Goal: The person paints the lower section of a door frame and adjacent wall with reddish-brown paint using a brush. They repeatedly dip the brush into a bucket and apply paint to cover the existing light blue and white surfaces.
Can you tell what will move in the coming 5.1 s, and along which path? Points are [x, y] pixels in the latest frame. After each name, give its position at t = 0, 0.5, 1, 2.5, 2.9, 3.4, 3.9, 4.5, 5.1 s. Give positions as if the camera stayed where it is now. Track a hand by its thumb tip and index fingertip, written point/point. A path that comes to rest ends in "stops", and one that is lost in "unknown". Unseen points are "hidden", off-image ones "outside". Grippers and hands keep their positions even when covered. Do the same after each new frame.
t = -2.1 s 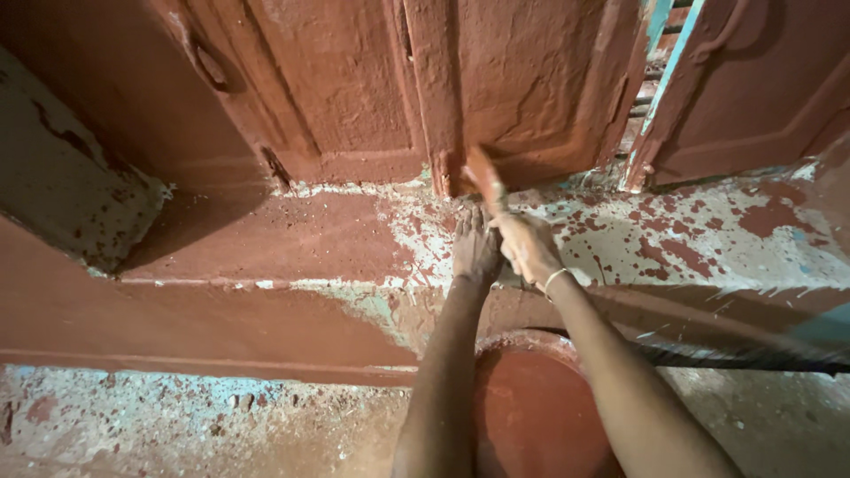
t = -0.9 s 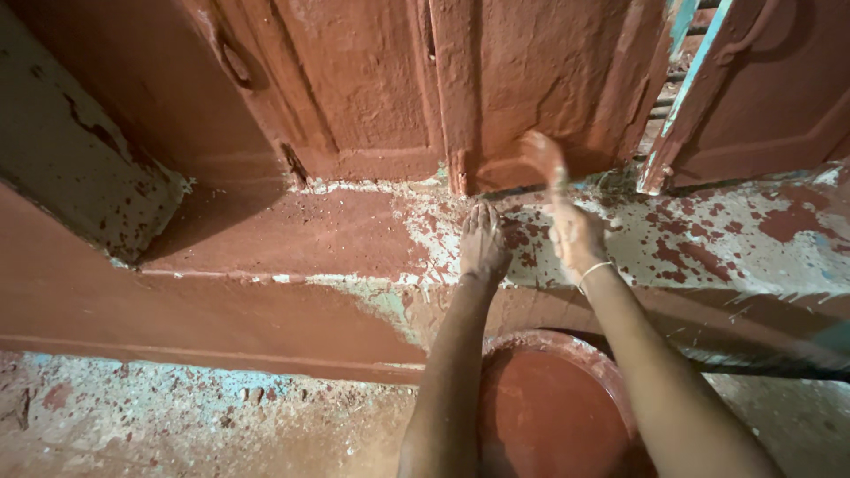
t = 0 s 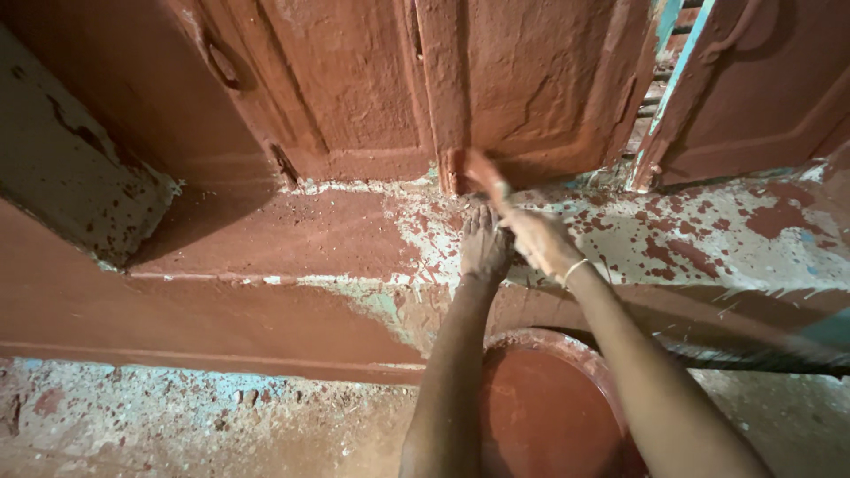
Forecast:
paint-covered flat paintbrush: [495, 190] [594, 187] [472, 195] [470, 191] [529, 169] [422, 192] [523, 158] [420, 186] [550, 158]
left hand: [512, 240]/[503, 216] [493, 242]/[485, 206] [499, 239]/[487, 214] [484, 242]/[459, 209] [456, 240]/[439, 212] [484, 239]/[465, 204] [484, 237]/[459, 205] [480, 236]/[467, 217] [486, 238]/[463, 208]
right hand: [515, 201]/[506, 230] [587, 192]/[574, 215] [493, 217]/[493, 225] [468, 215]/[492, 221] [508, 176]/[508, 177] [429, 212]/[432, 218] [514, 171]/[514, 179] [417, 203]/[425, 210] [539, 162]/[531, 166]

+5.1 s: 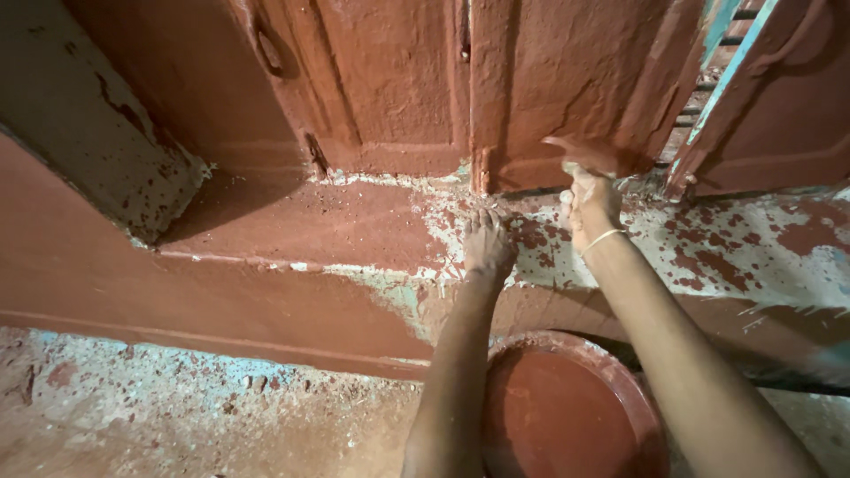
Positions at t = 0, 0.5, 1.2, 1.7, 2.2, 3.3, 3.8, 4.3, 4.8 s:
paint-covered flat paintbrush: [587, 162] [443, 191] [607, 177] [489, 150] [480, 203] [484, 198] [496, 166] [491, 186] [493, 167]
left hand: [512, 238]/[490, 207] [508, 235]/[490, 202] [512, 244]/[488, 211] [491, 232]/[475, 211] [463, 237]/[448, 209] stops
right hand: [576, 165]/[567, 169] [449, 207]/[452, 215] [588, 171]/[574, 179] [486, 187]/[495, 177] [469, 232]/[484, 240] [478, 217]/[488, 226] [488, 190]/[503, 205] [485, 213]/[504, 227] [487, 194]/[503, 212]

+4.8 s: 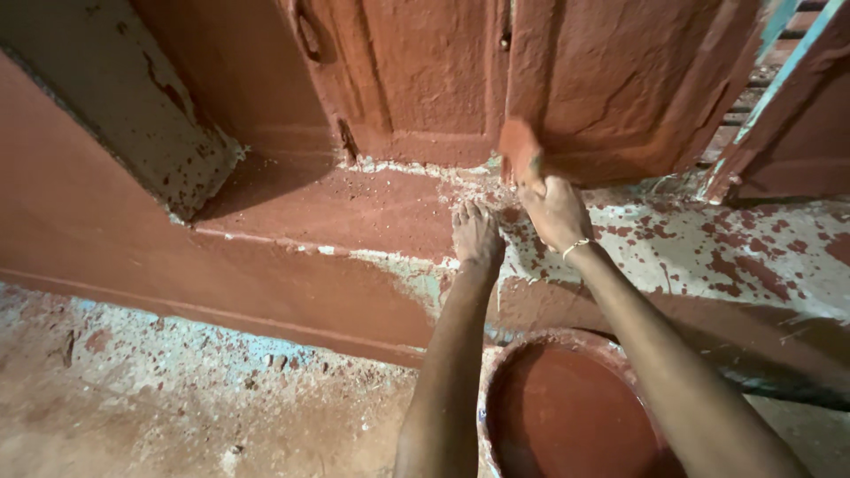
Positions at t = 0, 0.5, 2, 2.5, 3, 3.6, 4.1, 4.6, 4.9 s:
paint-covered flat paintbrush: [526, 159] [524, 182] [542, 93] [517, 189] [545, 126] [586, 89] [552, 210] [561, 148] [650, 147]
left hand: [493, 230]/[479, 203] [492, 228]/[478, 199] [496, 225]/[482, 201] [496, 224]/[483, 197] [495, 225]/[484, 200] [503, 227]/[492, 198] [500, 229]/[497, 196] [503, 192]/[496, 157] [510, 199]/[507, 163]
right hand: [518, 186]/[533, 205] [521, 186]/[535, 224] [527, 136]/[547, 155] [521, 204]/[546, 227] [536, 159]/[554, 175] [575, 131]/[588, 159] [544, 204]/[574, 248] [577, 179]/[597, 181] [643, 187]/[657, 186]

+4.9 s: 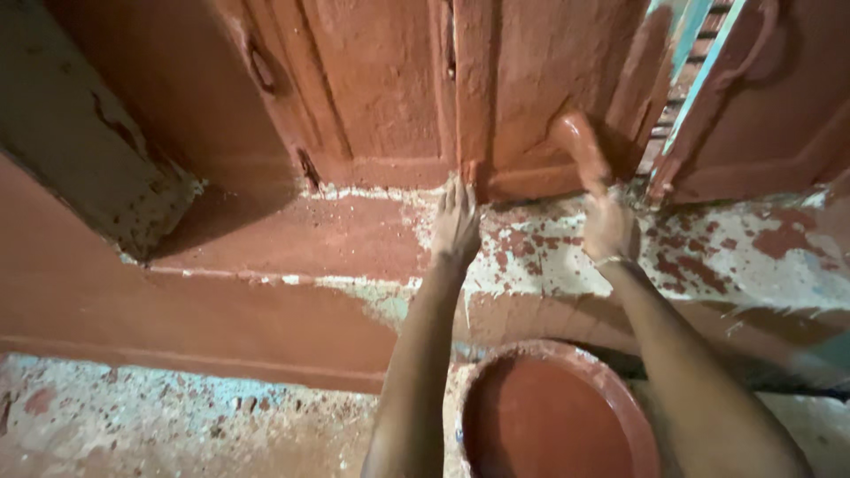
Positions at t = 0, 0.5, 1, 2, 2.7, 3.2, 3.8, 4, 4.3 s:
paint-covered flat paintbrush: [591, 162] [575, 183] [533, 200] [506, 214] [586, 200] [507, 210] [618, 197] [564, 197] [505, 205]
left hand: [470, 218]/[465, 183] [488, 228]/[476, 194] [475, 234]/[464, 200] [468, 242]/[462, 208] [470, 243]/[466, 209] [483, 243]/[477, 212] [478, 242]/[475, 209] [485, 245]/[482, 211] [494, 243]/[491, 209]
right hand: [589, 199]/[602, 197] [563, 209]/[573, 220] [549, 231]/[556, 241] [524, 237]/[533, 238] [583, 208]/[586, 240] [523, 234]/[541, 247] [620, 182]/[603, 229] [563, 189]/[567, 230] [511, 221]/[523, 246]

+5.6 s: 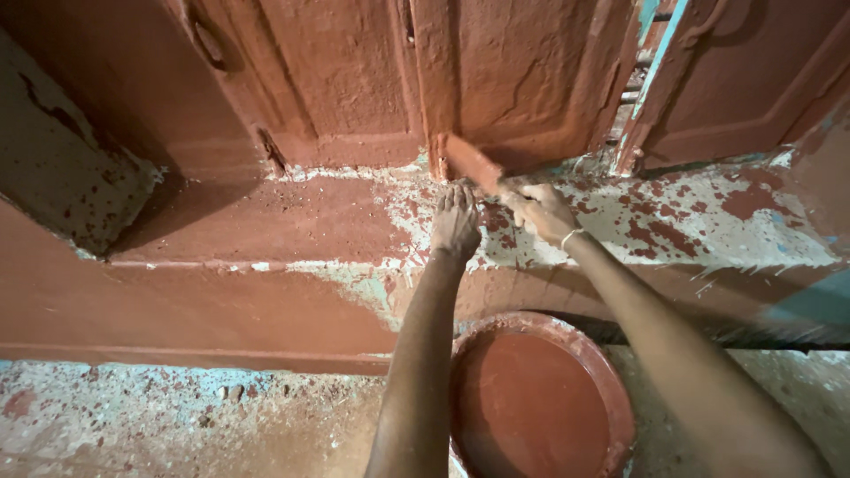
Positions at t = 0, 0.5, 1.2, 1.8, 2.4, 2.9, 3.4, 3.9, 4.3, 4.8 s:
paint-covered flat paintbrush: [486, 175] [549, 156] [549, 160] [471, 169] [595, 155] [474, 181] [603, 162] [488, 185] [530, 173] [588, 173]
left hand: [483, 212]/[466, 185] [469, 228]/[458, 189] [460, 217]/[457, 183] [473, 217]/[467, 182] [464, 221]/[458, 186] [474, 219]/[462, 183] [476, 220]/[458, 186] [456, 219]/[444, 187] [450, 219]/[438, 190] [455, 218]/[447, 187]
right hand: [504, 194]/[515, 216] [557, 174]/[550, 191] [551, 162]/[544, 194] [483, 184]/[489, 210] [579, 150]/[574, 186] [484, 196]/[503, 211] [599, 176]/[599, 199] [489, 203]/[504, 219] [534, 191]/[542, 214] [580, 173]/[582, 201]

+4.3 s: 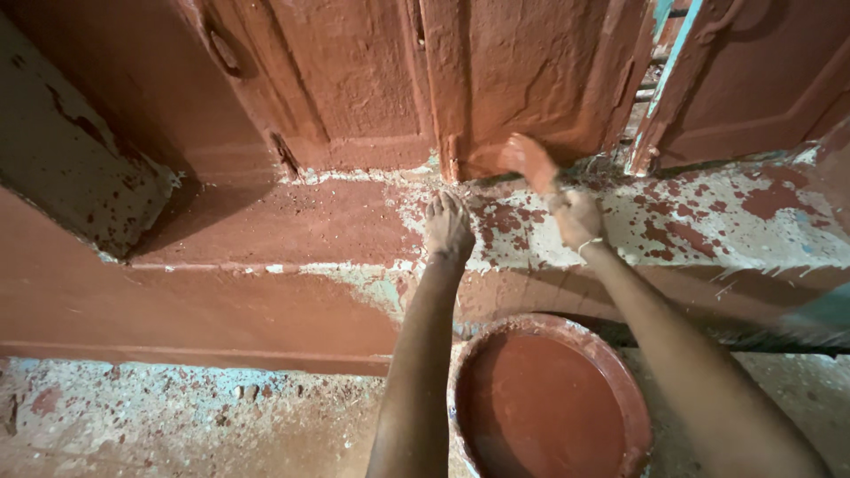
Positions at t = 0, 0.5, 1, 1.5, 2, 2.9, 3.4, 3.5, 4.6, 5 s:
paint-covered flat paintbrush: [542, 174] [602, 172] [482, 192] [554, 173] [607, 169] [505, 185] [549, 171] [556, 169] [499, 193] [583, 171]
right hand: [546, 192]/[555, 215] [593, 173]/[595, 201] [495, 216]/[507, 227] [558, 193]/[567, 209] [596, 173]/[594, 203] [514, 208]/[528, 227] [553, 189]/[560, 207] [560, 188]/[564, 205] [512, 215]/[527, 226] [587, 193]/[591, 200]

